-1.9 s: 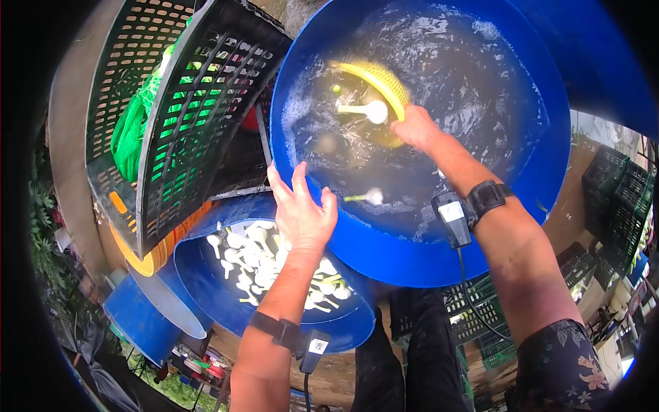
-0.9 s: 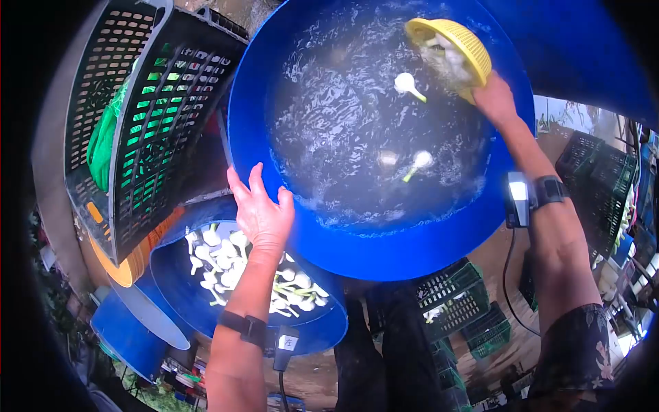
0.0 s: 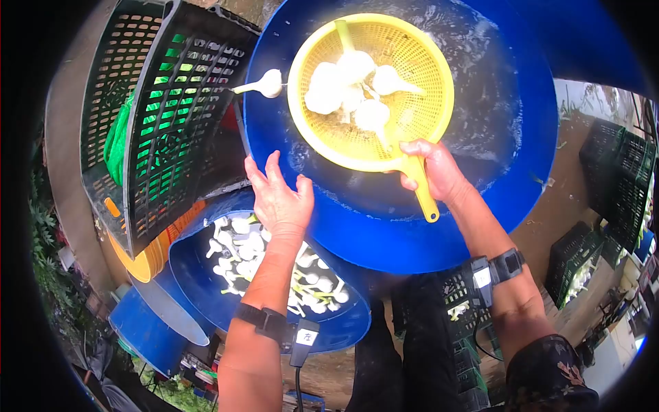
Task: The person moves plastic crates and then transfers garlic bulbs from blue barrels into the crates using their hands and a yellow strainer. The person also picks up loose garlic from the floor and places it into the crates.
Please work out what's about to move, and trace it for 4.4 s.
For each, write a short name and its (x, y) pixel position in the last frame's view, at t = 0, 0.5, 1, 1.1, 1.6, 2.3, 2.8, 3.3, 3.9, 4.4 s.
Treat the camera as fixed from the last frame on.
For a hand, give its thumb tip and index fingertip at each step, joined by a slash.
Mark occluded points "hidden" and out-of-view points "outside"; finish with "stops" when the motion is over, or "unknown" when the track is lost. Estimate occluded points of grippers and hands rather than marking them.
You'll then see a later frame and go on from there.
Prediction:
yellow plastic strainer: (371, 93) (529, 324) (540, 132) (462, 102) (377, 163) (373, 156) (385, 101) (381, 86) (517, 331) (493, 344)
bunch of garlic bulbs: (355, 91) (521, 316) hidden hidden hidden hidden hidden hidden hidden hidden
bunch of garlic bulbs: hidden hidden hidden hidden hidden hidden (377, 107) (360, 70) hidden hidden
left hand: (298, 178)/(273, 153) (300, 173)/(274, 150) (301, 178)/(277, 153) (301, 178)/(277, 153) (300, 180)/(277, 153) (299, 177)/(277, 152) (300, 178)/(277, 152) (302, 177)/(277, 153) (420, 263)/(434, 241) (517, 206)/(526, 199)
right hand: (404, 145)/(393, 133) (519, 356)/(527, 350) (552, 199)/(565, 180) (494, 152)/(504, 134) (407, 196)/(412, 183) (402, 185)/(408, 175) (390, 133)/(390, 134) (407, 139)/(391, 132) (506, 359)/(525, 351) (488, 364)/(489, 361)

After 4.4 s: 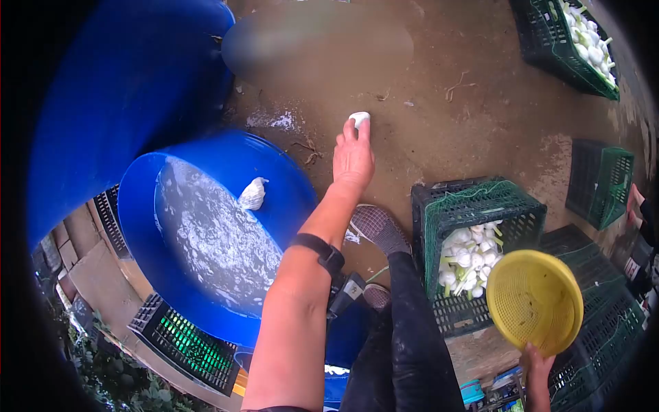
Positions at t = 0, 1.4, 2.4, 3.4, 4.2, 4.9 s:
yellow plastic strainer: (534, 302) (273, 407) (324, 363) (357, 399) (337, 346) (307, 386)
bunch of garlic bulbs: hidden hidden hidden hidden (360, 362) (312, 399)
left hand: (364, 152)/(363, 127) outside (331, 375)/(333, 367) (321, 387)/(323, 385) (350, 359)/(355, 353) (296, 406)/(296, 392)
right hand: (530, 345)/(542, 328) outside (338, 367)/(341, 361) outside (342, 350)/(341, 341) (339, 399)/(335, 388)

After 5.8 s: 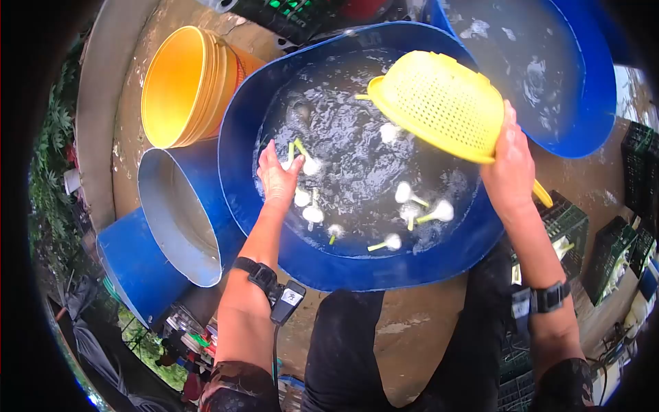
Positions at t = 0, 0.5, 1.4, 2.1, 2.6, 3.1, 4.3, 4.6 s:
yellow plastic strainer: (438, 105) (356, 120) (437, 184) (618, 248) (371, 130) (398, 211) (418, 219) (582, 280)
bunch of garlic bulbs: hidden (311, 181) (414, 186) hidden hidden hidden hidden hidden
left hand: (302, 160)/(271, 144) (300, 169)/(299, 170) (415, 233)/(392, 198) (394, 185)/(386, 158) (330, 171)/(328, 174) (386, 236)/(376, 224) (396, 249)/(387, 221) (564, 306)/(572, 271)
right hand: (493, 147)/(504, 116) (397, 123)/(396, 110) (465, 233)/(460, 223) (599, 294)/(612, 285) (410, 142)/(410, 123) (428, 226)/(432, 224) (460, 253)/(457, 248) (570, 326)/(596, 301)

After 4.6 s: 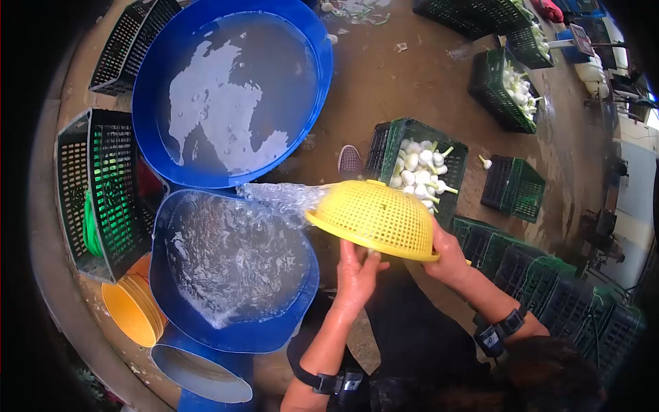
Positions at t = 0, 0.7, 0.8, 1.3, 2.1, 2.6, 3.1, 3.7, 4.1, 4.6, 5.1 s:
yellow plastic strainer: (373, 218) (491, 233) (472, 244) (422, 245) (594, 81) hidden hidden outside hidden hidden hidden
dark green plastic crate: (417, 170) (417, 170) (417, 170) (418, 181) outside hidden hidden outside outside stops
left hand: (372, 254)/(350, 227) (412, 94)/(406, 88) (431, 90)/(429, 86) (440, 136)/(438, 135) unknown
right hand: (414, 251)/(419, 210) (490, 256)/(479, 253) (469, 264)/(458, 262) (413, 252)/(406, 248) (613, 98)/(603, 97) unknown

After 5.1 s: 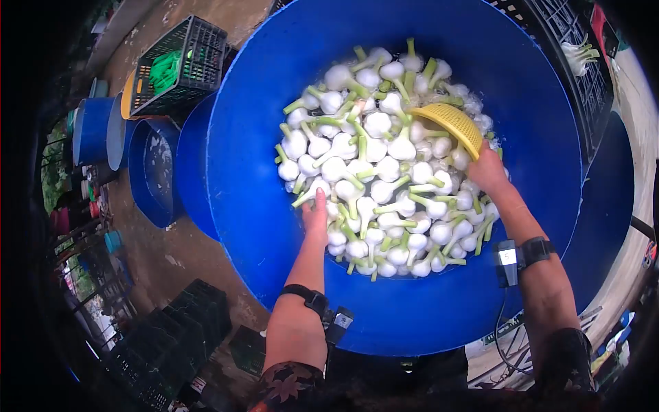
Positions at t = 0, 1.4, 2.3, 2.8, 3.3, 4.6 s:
yellow plastic strainer: (449, 128) (561, 362) (576, 366) (441, 162) (407, 171) (518, 366)
bunch of garlic bulbs: hidden hidden hidden (391, 187) (390, 178) (526, 340)
left hand: (324, 191)/(310, 196) (538, 405)/(547, 382) (360, 264)/(342, 242) (349, 183)/(325, 184) (361, 167)/(342, 157) (493, 360)/(494, 351)
right hand: (474, 162)/(480, 147) (530, 394)/(541, 378) (550, 370)/(575, 357) (458, 193)/(463, 185) (428, 214)/(422, 208) (507, 371)/(507, 374)

